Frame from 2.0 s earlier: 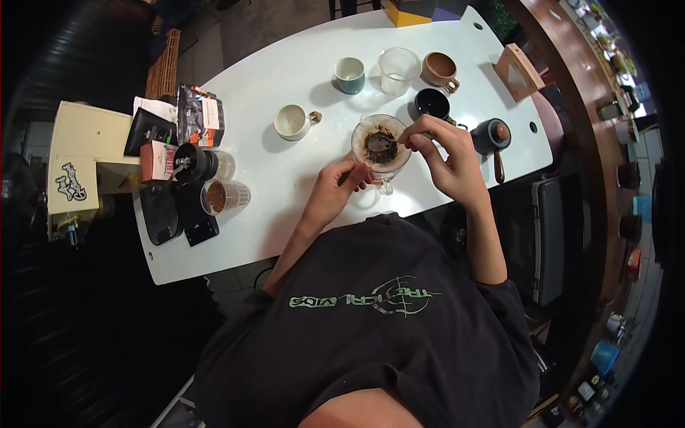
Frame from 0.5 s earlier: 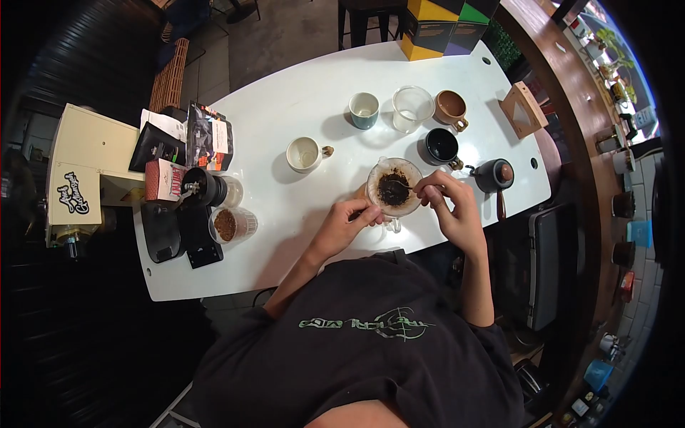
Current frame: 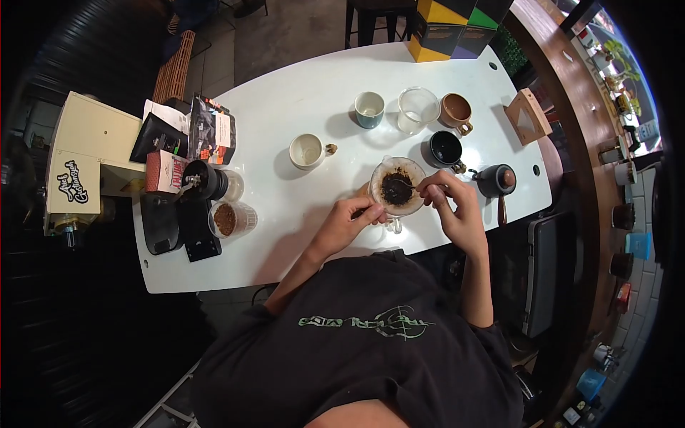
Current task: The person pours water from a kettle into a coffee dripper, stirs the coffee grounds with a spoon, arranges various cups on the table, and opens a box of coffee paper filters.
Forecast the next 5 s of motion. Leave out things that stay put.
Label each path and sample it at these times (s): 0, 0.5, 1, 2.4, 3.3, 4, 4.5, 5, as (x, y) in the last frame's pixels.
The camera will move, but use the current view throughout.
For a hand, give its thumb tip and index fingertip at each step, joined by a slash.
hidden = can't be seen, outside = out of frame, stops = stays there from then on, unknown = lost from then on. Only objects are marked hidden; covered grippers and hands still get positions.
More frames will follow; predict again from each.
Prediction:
right hand: (429, 188)/(423, 191) (426, 184)/(421, 187) (428, 187)/(422, 189) (429, 203)/(427, 198) (424, 200)/(424, 196) stops

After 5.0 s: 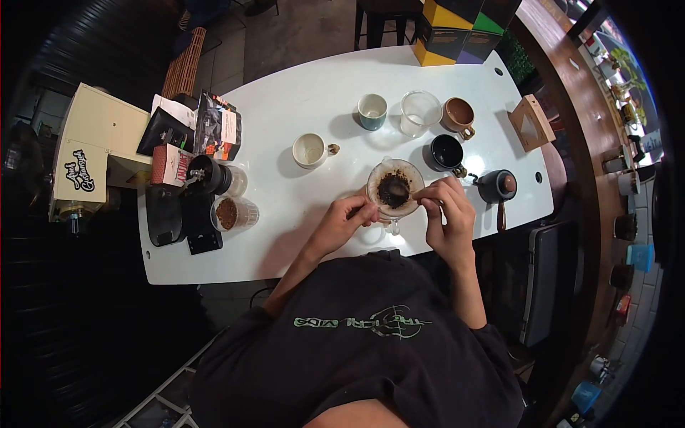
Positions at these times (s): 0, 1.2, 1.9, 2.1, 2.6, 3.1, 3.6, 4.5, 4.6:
right hand: (420, 200)/(420, 198) (418, 207)/(419, 200) (411, 196)/(413, 192) (420, 195)/(418, 189) (417, 195)/(416, 188) (420, 201)/(413, 192) (418, 214)/(411, 205) stops

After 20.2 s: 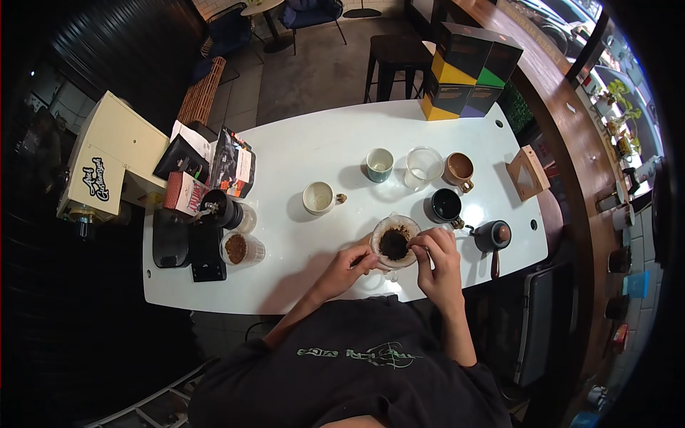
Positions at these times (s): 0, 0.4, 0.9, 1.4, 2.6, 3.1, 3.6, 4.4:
right hand: (417, 249)/(415, 246) (415, 249)/(414, 246) (415, 249)/(413, 249) (411, 254)/(410, 252) (410, 261)/(409, 258) (411, 259)/(410, 256) (416, 255)/(414, 253) (414, 254)/(411, 252)

